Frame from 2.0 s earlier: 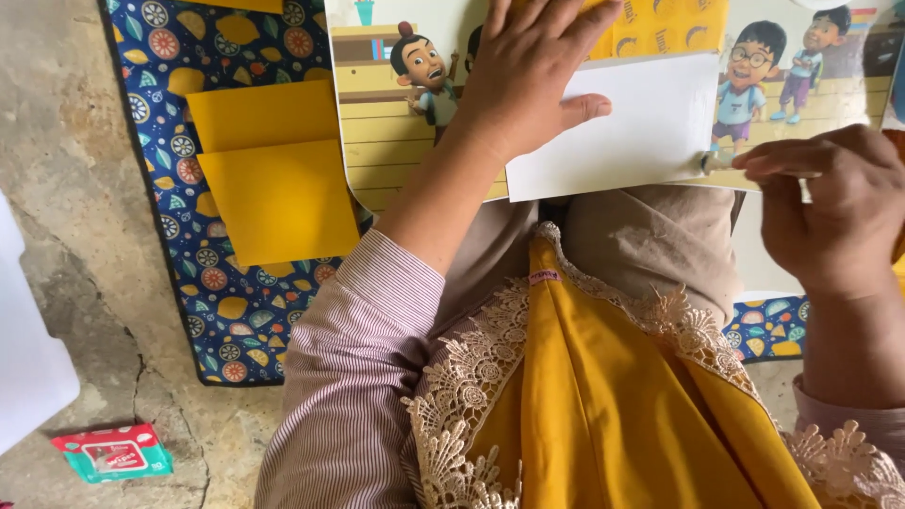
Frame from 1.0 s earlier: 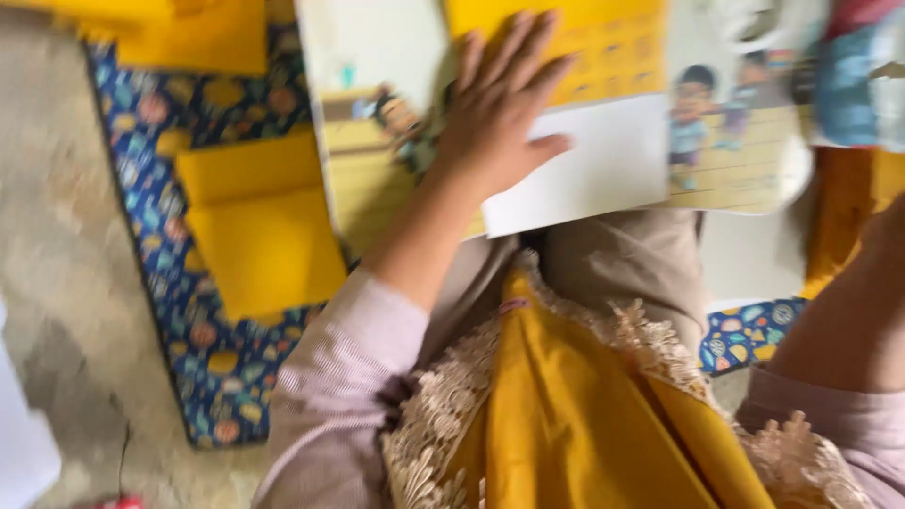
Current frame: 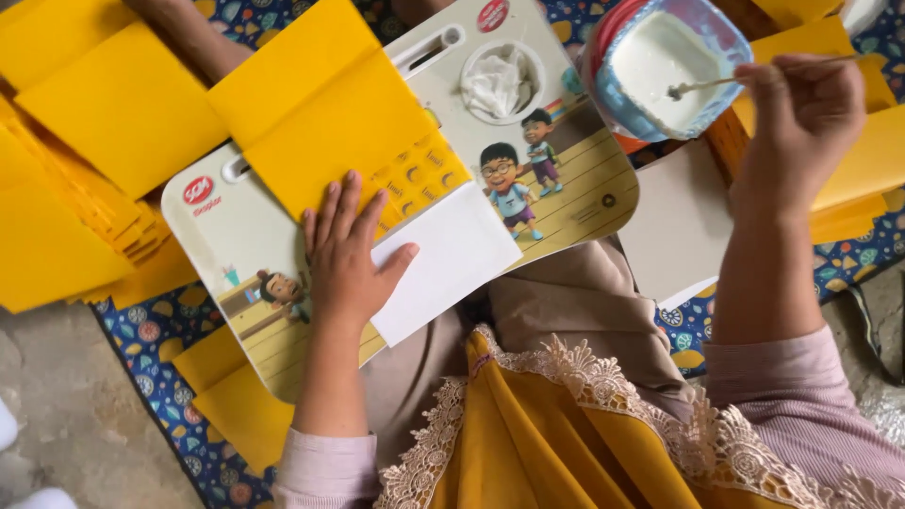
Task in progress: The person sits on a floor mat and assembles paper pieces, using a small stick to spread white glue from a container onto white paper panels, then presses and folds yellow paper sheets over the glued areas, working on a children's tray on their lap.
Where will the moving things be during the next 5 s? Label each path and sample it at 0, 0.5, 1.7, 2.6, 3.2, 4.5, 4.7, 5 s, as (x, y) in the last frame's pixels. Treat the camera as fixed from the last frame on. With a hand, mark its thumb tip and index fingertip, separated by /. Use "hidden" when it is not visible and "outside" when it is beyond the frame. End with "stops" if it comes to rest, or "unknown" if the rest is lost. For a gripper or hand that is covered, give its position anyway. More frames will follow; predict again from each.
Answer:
small glue stick: (744, 79) (409, 278) (337, 275) (354, 290) (396, 369) (370, 305) (378, 307) (392, 334)
yellow paper bag: (361, 163) (378, 206) (369, 211) (381, 209) (403, 200) (404, 201) (406, 200) (415, 196)
left hand: (413, 246)/(382, 193) (352, 221)/(334, 213) (353, 221)/(324, 216) (360, 216)/(333, 212) (369, 198)/(352, 184) (371, 200)/(355, 192) (372, 201)/(355, 190) (372, 197)/(365, 195)
right hand: (764, 68)/(786, 69) (433, 258)/(439, 252) (347, 260)/(347, 264) (379, 276)/(366, 282) (425, 343)/(414, 360) (393, 287)/(381, 295) (405, 295)/(394, 306) (426, 321)/(416, 332)

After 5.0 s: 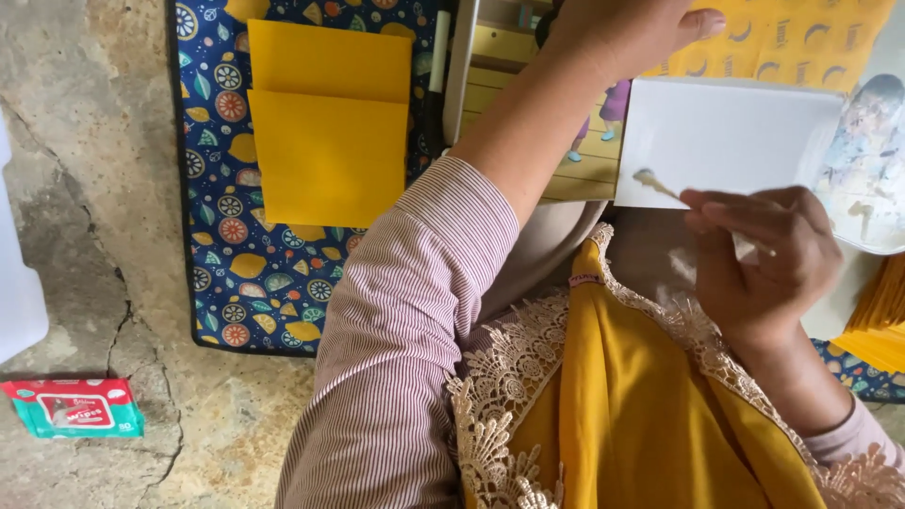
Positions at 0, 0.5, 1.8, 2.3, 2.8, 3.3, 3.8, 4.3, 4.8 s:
small glue stick: (679, 198) (655, 217) outside outside outside stops
yellow paper bag: (756, 59) (740, 66) (790, 13) (761, 25) (756, 25) outside outside outside outside
left hand: (711, 17)/(686, 8) (700, 22)/(674, 15) (724, 31)/outside (703, 35)/outside (701, 28)/outside outside outside outside (706, 82)/outside
right hand: (696, 209)/(710, 216) (678, 240)/(677, 245) outside outside (720, 261)/(725, 238) (715, 175)/(748, 132) (693, 139)/(723, 40) (680, 136)/(681, 55) (743, 97)/(737, 30)

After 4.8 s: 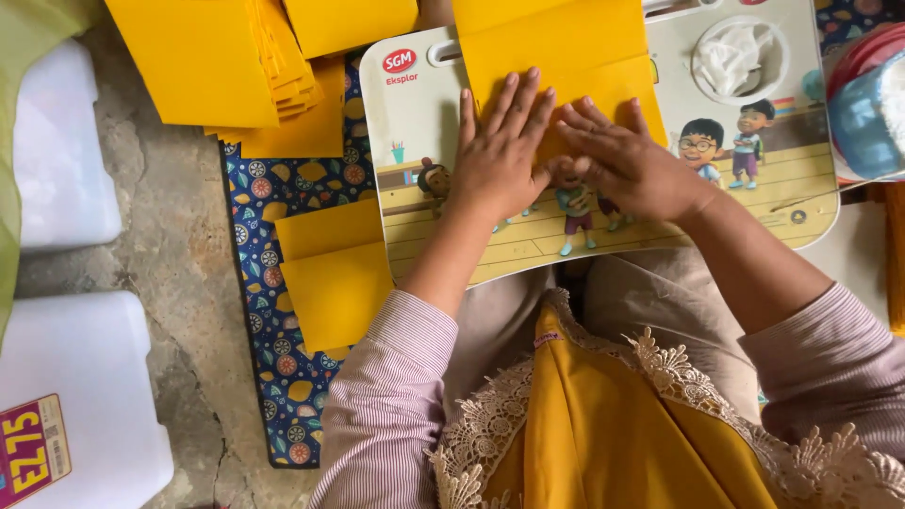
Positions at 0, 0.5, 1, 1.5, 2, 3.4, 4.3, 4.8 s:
yellow paper bag: (559, 71) (551, 55) (559, 58) (563, 50) (564, 59) (561, 47) (561, 43) (557, 41)
small white tissue wad: hidden hidden hidden hidden (639, 46) hidden (618, 108) (631, 85)
left hand: (566, 161)/(548, 89) (570, 156)/(515, 82) (576, 159)/(505, 87) (577, 166)/(494, 88) (570, 155)/(493, 89) (493, 155)/(455, 83) (506, 157)/(513, 101) (515, 154)/(508, 104)
right hand: (579, 167)/(560, 127) (575, 121)/(622, 47) (690, 61)/(725, 25) (551, 93)/(541, 88) (640, 54)/(635, 44) (478, 87)/(478, 81) (626, 129)/(618, 117) (622, 130)/(641, 85)

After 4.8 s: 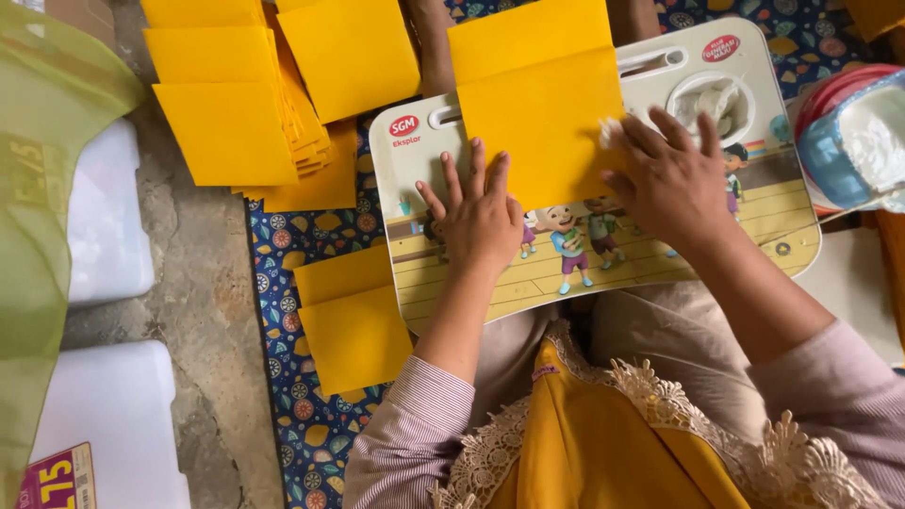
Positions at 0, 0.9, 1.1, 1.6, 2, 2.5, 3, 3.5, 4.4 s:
yellow paper bag: (540, 102) (541, 174) (533, 165) (526, 165) (529, 170) (516, 174) (521, 167) (540, 165) (531, 158)
left hand: (511, 200)/(501, 156) (524, 178)/(500, 132) (525, 166)/(507, 118) (531, 172)/(510, 124) (509, 164)/(483, 112) (429, 168)/(430, 118) (364, 167)/(396, 118) (354, 175)/(381, 120) (498, 190)/(454, 155)
right hand: (607, 173)/(620, 134) (610, 108)/(611, 71) (525, 158)/(534, 94) (516, 177)/(528, 98) (618, 100)/(572, 56) (476, 205)/(478, 135) (551, 112)/(537, 86) (439, 205)/(436, 151) (556, 174)/(580, 107)

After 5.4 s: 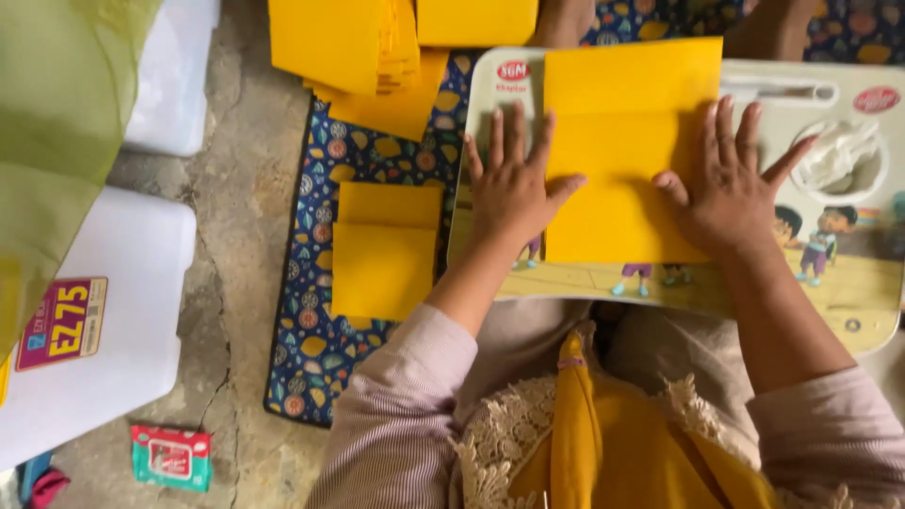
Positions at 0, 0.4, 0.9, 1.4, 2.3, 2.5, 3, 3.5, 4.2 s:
yellow paper bag: (629, 153) (636, 162) (564, 146) (384, 247) (397, 244) stops
left hand: (584, 178)/(544, 115) (562, 173)/(516, 119) (448, 225)/(443, 169) (341, 267)/(312, 247) (617, 392)/(637, 374) (822, 430)/(860, 412) outside outside (802, 387)/(843, 358)
right hand: (659, 176)/(714, 113) (733, 159)/(757, 112) (656, 203)/(638, 174) (409, 350)/(411, 276) (709, 409)/(713, 400) outside outside outside outside

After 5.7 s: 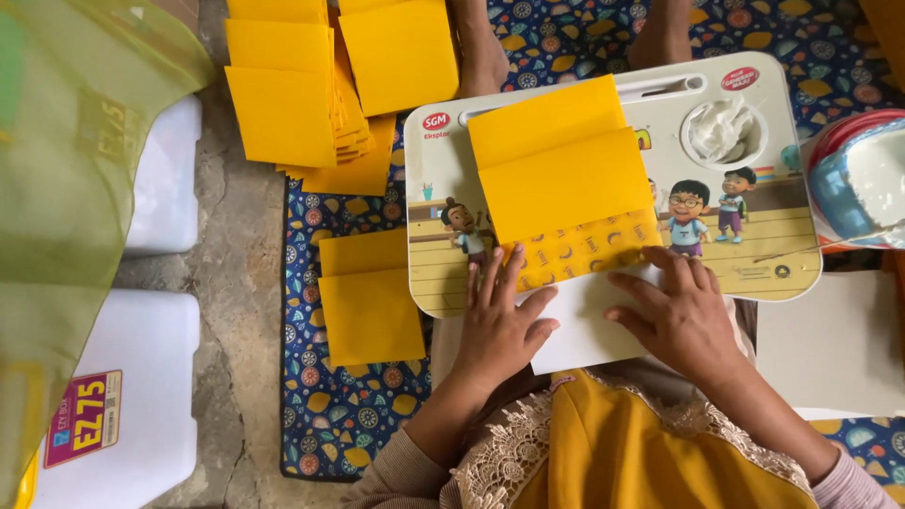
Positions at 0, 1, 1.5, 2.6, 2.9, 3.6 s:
yellow paper bag: (566, 205) (557, 205) (579, 223) (614, 196) (608, 208) (575, 206)
grey cardboard sheet: (830, 339) (830, 339) (830, 339) (830, 339) (867, 343) (893, 250)
left hand: (559, 321)/(549, 290) (555, 319)/(481, 259) (517, 325)/(459, 275) (661, 333)/(649, 274) (620, 252)/(596, 192) (509, 189)/(506, 152)
right hand: (610, 313)/(616, 276) (556, 282)/(569, 245) (713, 224)/(747, 192) (796, 323)/(801, 311) (790, 360)/(817, 337) (842, 262)/(832, 240)

